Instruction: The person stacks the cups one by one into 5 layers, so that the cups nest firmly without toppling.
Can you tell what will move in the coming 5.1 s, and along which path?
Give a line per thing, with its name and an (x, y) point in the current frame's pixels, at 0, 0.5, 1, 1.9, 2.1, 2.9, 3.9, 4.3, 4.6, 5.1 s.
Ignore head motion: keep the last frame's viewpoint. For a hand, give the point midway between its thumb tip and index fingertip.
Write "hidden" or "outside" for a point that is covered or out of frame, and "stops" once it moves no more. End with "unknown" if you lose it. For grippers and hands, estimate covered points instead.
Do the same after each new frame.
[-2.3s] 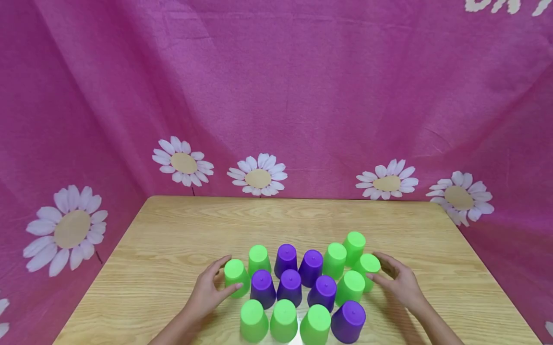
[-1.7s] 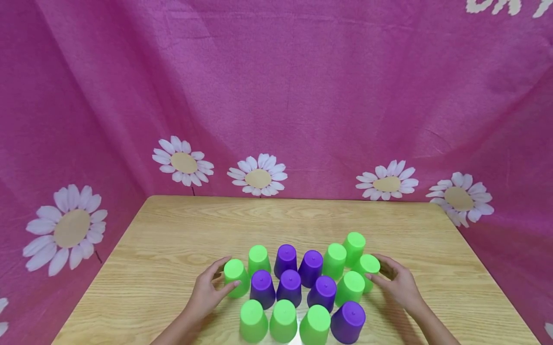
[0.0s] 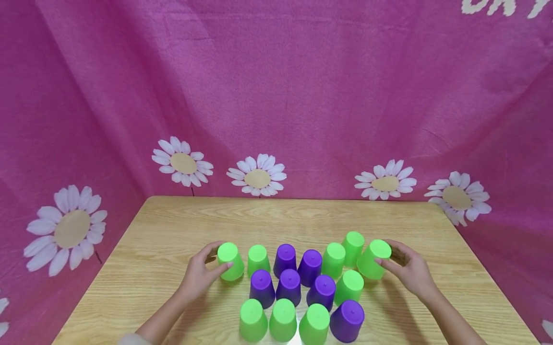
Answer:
green plastic cup: (231, 261) (230, 250) (232, 237) (245, 228) (246, 225) (252, 224) (256, 228) stops
green plastic cup: (374, 259) (377, 249) (373, 236) (344, 221) (337, 219) (305, 216) (287, 225) (283, 228) (282, 231) (279, 230)
left hand: (235, 249) (234, 239) (237, 226) (248, 217) (249, 215) (255, 212) (259, 217) stops
right hand: (377, 247) (381, 237) (377, 225) (347, 210) (341, 208) (310, 206) (290, 214) (288, 218) (286, 221) (283, 219)

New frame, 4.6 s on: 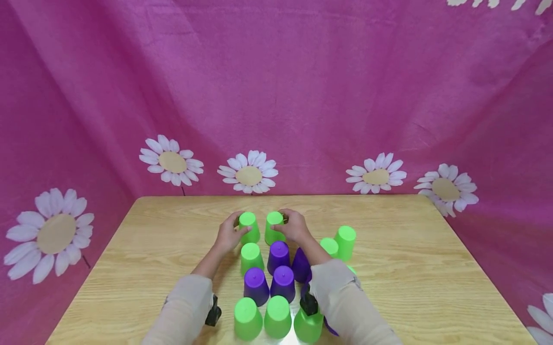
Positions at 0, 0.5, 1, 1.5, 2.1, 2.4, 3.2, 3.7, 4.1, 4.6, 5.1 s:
left hand: (253, 218) (253, 217) (253, 217) (250, 216) (245, 216) (245, 222) (252, 240) (254, 245) (257, 247) (257, 248) (255, 243)
right hand: (278, 218) (275, 216) (277, 215) (284, 212) (301, 209) (311, 210) (335, 218) (344, 223) (346, 228) stops

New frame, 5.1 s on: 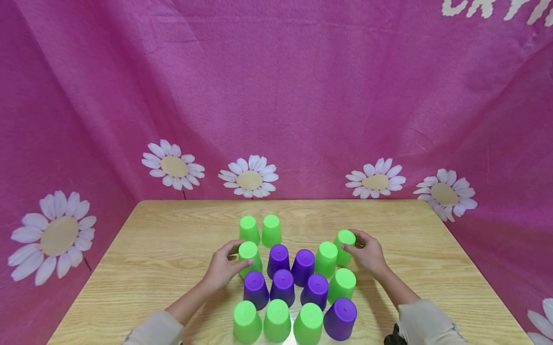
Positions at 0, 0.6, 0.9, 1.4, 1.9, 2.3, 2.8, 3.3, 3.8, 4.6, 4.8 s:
green plastic cup: (250, 258) (247, 249) (248, 246) (254, 236) (267, 224) (279, 220) (287, 218) (292, 225) (296, 234) stops
left hand: (255, 246) (252, 237) (253, 232) (257, 224) (270, 213) (280, 207) (289, 207) (295, 214) (300, 226) stops

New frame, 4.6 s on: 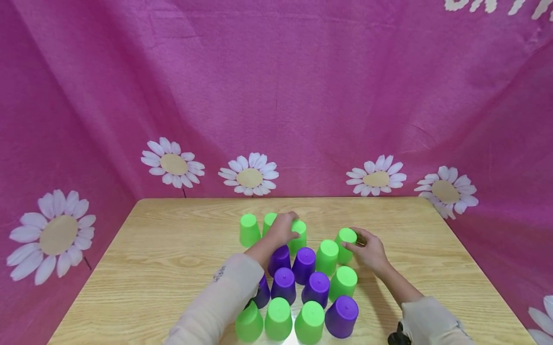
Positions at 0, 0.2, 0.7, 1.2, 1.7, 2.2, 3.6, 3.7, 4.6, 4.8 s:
green plastic cup: (346, 244) (346, 244) (345, 244) (346, 239) (340, 227) (330, 223) (316, 228) stops
left hand: (301, 224) (300, 222) (299, 220) (298, 212) (291, 209) (281, 218) (253, 262) (252, 266) (248, 293) (249, 296)
right hand: (346, 232) (346, 233) (346, 232) (347, 226) (344, 215) (334, 210) (319, 217) stops

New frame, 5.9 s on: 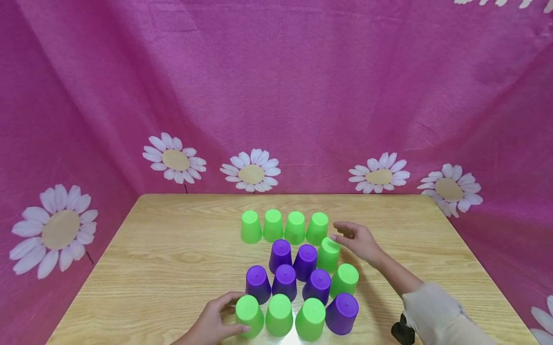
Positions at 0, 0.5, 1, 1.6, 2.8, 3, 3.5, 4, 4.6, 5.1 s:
green plastic cup: (328, 254) (328, 254) (328, 253) (330, 251) (340, 234) stops
green plastic cup: (250, 315) (249, 316) (248, 316) (246, 315) (227, 303) (227, 300) (226, 289) (225, 275) (226, 258) (227, 250)
left hand: (255, 305) (255, 305) (254, 305) (252, 305) (234, 293) (233, 289) (231, 280) (231, 266) (230, 250) (231, 242)
right hand: (334, 227) (333, 241) (332, 242) (334, 240) (344, 221) (344, 221) (344, 220) (350, 218) (353, 225) (354, 238)

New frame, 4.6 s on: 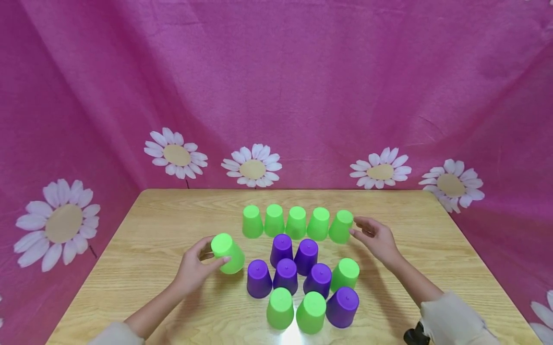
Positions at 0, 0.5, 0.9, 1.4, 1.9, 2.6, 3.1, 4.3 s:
green plastic cup: (227, 253) (228, 245) (240, 236) (244, 222) (252, 210) (261, 203) stops
green plastic cup: (345, 274) (345, 274) (345, 274) (345, 274) (345, 274) (345, 273) (347, 264) (340, 225)
left hand: (232, 245) (233, 237) (243, 228) (248, 216) (255, 204) (264, 195) stops
right hand: (354, 221) (355, 233) (350, 248) (349, 259) (349, 266) (349, 264) (350, 253) (345, 216)

